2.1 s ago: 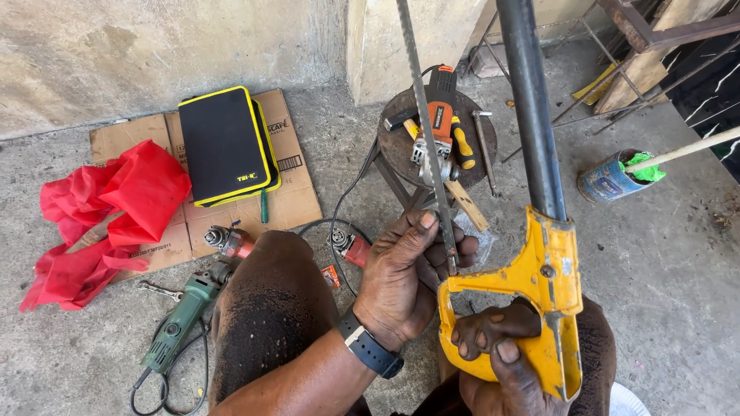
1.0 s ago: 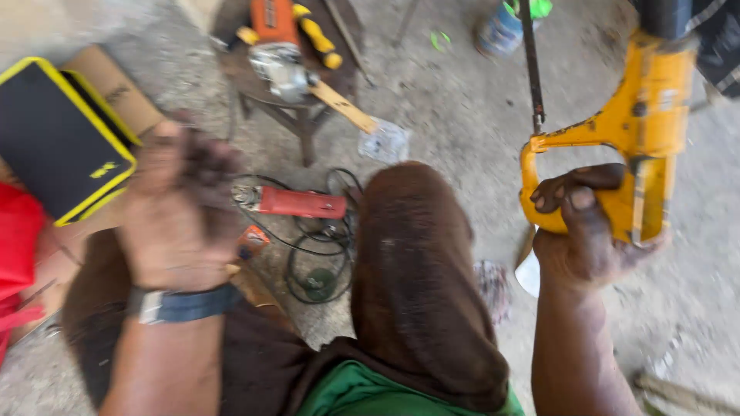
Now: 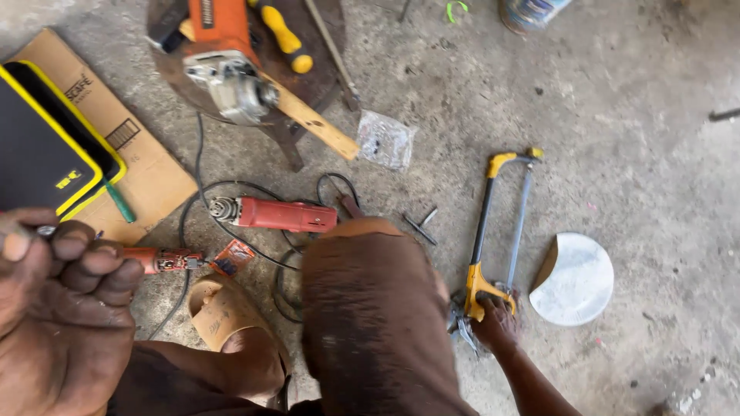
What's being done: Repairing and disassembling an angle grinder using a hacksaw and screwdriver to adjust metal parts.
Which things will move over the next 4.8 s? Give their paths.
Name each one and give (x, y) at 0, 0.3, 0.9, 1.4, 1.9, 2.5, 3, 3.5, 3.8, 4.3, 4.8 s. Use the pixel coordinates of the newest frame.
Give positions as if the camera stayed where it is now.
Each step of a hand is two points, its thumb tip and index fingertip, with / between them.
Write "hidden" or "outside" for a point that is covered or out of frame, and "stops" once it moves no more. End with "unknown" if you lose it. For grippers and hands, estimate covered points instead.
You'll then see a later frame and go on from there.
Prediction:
yellow-handled hacksaw: (482, 231) (392, 314) stops
small metal screw: (46, 230) (35, 240) (9, 263) outside outside (92, 326) (133, 298) (129, 294) (111, 297) hidden hidden
small file with brown wooden handle: (349, 205) (349, 205) (358, 209) (364, 203) (310, 283) (216, 365) (242, 342) (249, 346) (245, 344) (253, 306) (260, 294)
left hand: (32, 248)/(46, 221) outside outside outside outside/(9, 320) (58, 345)/(108, 310) (107, 311)/(145, 287) (108, 307)/(138, 289) (91, 309)/(124, 296) (130, 279)/(148, 275) (130, 261)/(139, 262)
right hand: (472, 314)/(479, 294) (515, 187)/(516, 177) (377, 220)/(374, 216) (357, 207)/(379, 207) (300, 340)/(312, 268) outside/(231, 364) (271, 407)/(254, 346) (278, 404)/(262, 347) (273, 402)/(260, 348) (274, 368)/(277, 341) (273, 338)/(270, 320)

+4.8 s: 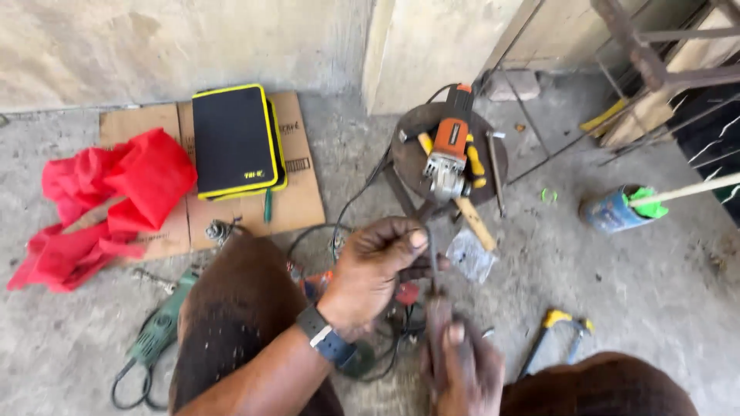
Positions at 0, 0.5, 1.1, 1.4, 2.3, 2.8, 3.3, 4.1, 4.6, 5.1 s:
small file with brown wooden handle: (437, 300) (440, 290) (432, 271) (461, 302) (440, 313) (439, 314) (437, 316) (445, 315) (436, 305) (427, 298)
left hand: (426, 237)/(424, 240) (427, 240)/(426, 242) (420, 236)/(418, 238) (413, 247)/(424, 236) (412, 246)/(420, 241) (415, 248)/(421, 241) (420, 254)/(433, 255) (424, 254)/(430, 256) (421, 240)/(423, 243) (410, 227)/(414, 229)
right hand: (433, 335)/(446, 318) (435, 321)/(435, 319) (454, 298)/(427, 311) (476, 349)/(458, 320) (465, 351)/(447, 325) (464, 349)/(444, 324) (458, 354)/(439, 322) (469, 351)/(444, 324) (453, 325)/(425, 345) (438, 316)/(416, 342)

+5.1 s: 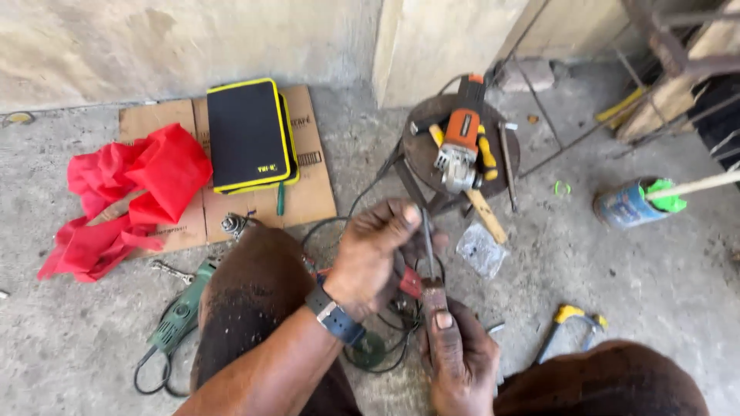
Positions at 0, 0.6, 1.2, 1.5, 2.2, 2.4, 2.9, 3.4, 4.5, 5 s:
small metal screw: hidden hidden (445, 253) (447, 256) (458, 262) (461, 261) (440, 234) (438, 228) hidden hidden
small file with brown wooden handle: (434, 287) (443, 252) (535, 243) (513, 231) (523, 237) (523, 236) (458, 278) (446, 278) (437, 274) (444, 272)
left hand: (417, 216)/(421, 219) (434, 219)/(434, 220) (435, 248)/(448, 246) (437, 249)/(453, 252) (450, 260)/(466, 252) (452, 265)/(461, 255) (429, 236)/(435, 235) (428, 228)/(429, 228) (430, 220)/(428, 223) (434, 226)/(429, 228)
right hand: (445, 304)/(423, 329) (451, 283)/(434, 294) (472, 281)/(509, 250) (455, 268)/(485, 252) (469, 270)/(497, 272) (471, 266)/(494, 266) (455, 315)/(440, 282) (455, 317)/(429, 279) (433, 294)/(426, 288) (440, 285)/(435, 300)

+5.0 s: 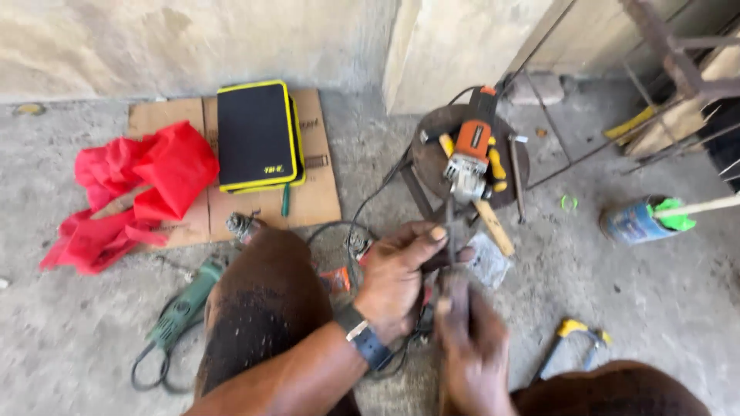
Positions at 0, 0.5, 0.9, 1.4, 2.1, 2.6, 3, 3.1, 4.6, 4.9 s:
small metal screw: hidden hidden hidden (455, 208) (441, 205) hidden hidden hidden (432, 240) (437, 246)
small file with brown wooden handle: (452, 275) (601, 259) (603, 259) (507, 274) (453, 271) (447, 257) (435, 259) (437, 239) (500, 228) (500, 225)
left hand: (443, 228)/(438, 231) (499, 313)/(500, 312) (536, 394)/(515, 384) (447, 213)/(448, 208) (433, 207)/(430, 206) (432, 212)/(431, 214) (422, 212)/(419, 216) (424, 208)/(421, 210) (425, 235)/(437, 241) (429, 239)/(458, 240)
right hand: (448, 288)/(442, 304) (595, 278)/(565, 260) (601, 287)/(575, 248) (502, 314)/(522, 268) (456, 305)/(466, 263) (437, 293)/(462, 256) (431, 278)/(455, 241) (431, 272)/(454, 235) (442, 259)/(489, 237) (441, 258)/(489, 235)

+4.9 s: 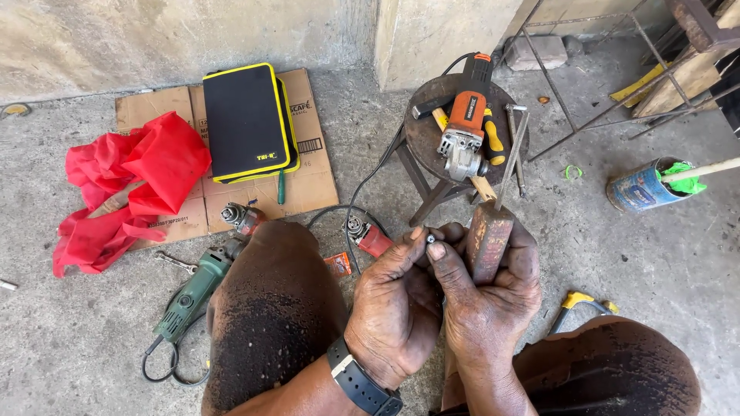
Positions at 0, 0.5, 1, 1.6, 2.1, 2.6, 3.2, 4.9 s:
small metal screw: (430, 239) (435, 245) (438, 257) (437, 253) (474, 280) hidden hidden hidden
small file with brown wooden handle: (495, 215) (499, 222) (503, 231) (502, 233) (547, 246) outside (512, 242) (521, 313)
orange and black angle grinder: (468, 111) (468, 111) (468, 111) (468, 111) (468, 111) (468, 111) (468, 111) (450, 113)
left hand: (422, 233)/(452, 232) (425, 245)/(444, 240) (426, 254)/(444, 246) (425, 251)/(440, 247) (469, 286)/(473, 276) (459, 157)/(457, 161) (348, 176)/(356, 182) (460, 148)/(437, 135)
right hand: (435, 252)/(484, 225) (438, 256)/(484, 229) (443, 263)/(488, 238) (445, 265)/(484, 245) (483, 286)/(489, 250) (723, 254)/outside (495, 256)/(506, 250) (552, 405)/(556, 401)

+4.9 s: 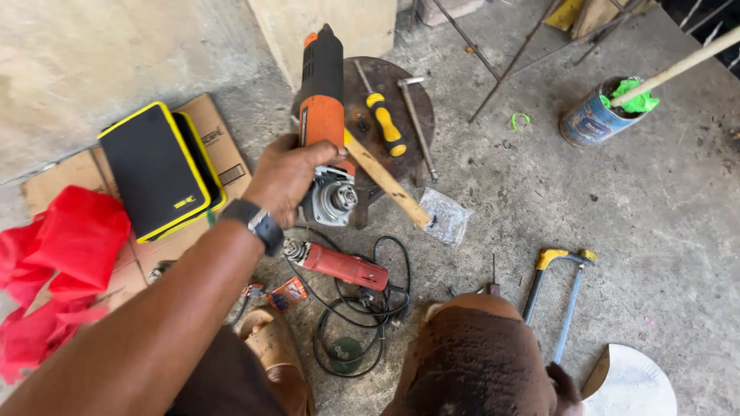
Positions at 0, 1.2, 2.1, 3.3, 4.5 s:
yellow-handled hacksaw: (530, 306) (530, 306) (530, 306) (524, 318) outside
orange and black angle grinder: (323, 121) outside outside outside (335, 415)
left hand: (346, 156)/(330, 142) outside/(341, 364) outside/(354, 374) outside/(434, 406) outside/(428, 381)
right hand: (551, 371)/(557, 365) outside/(453, 397) outside/(454, 395) (518, 410)/(528, 390) outside

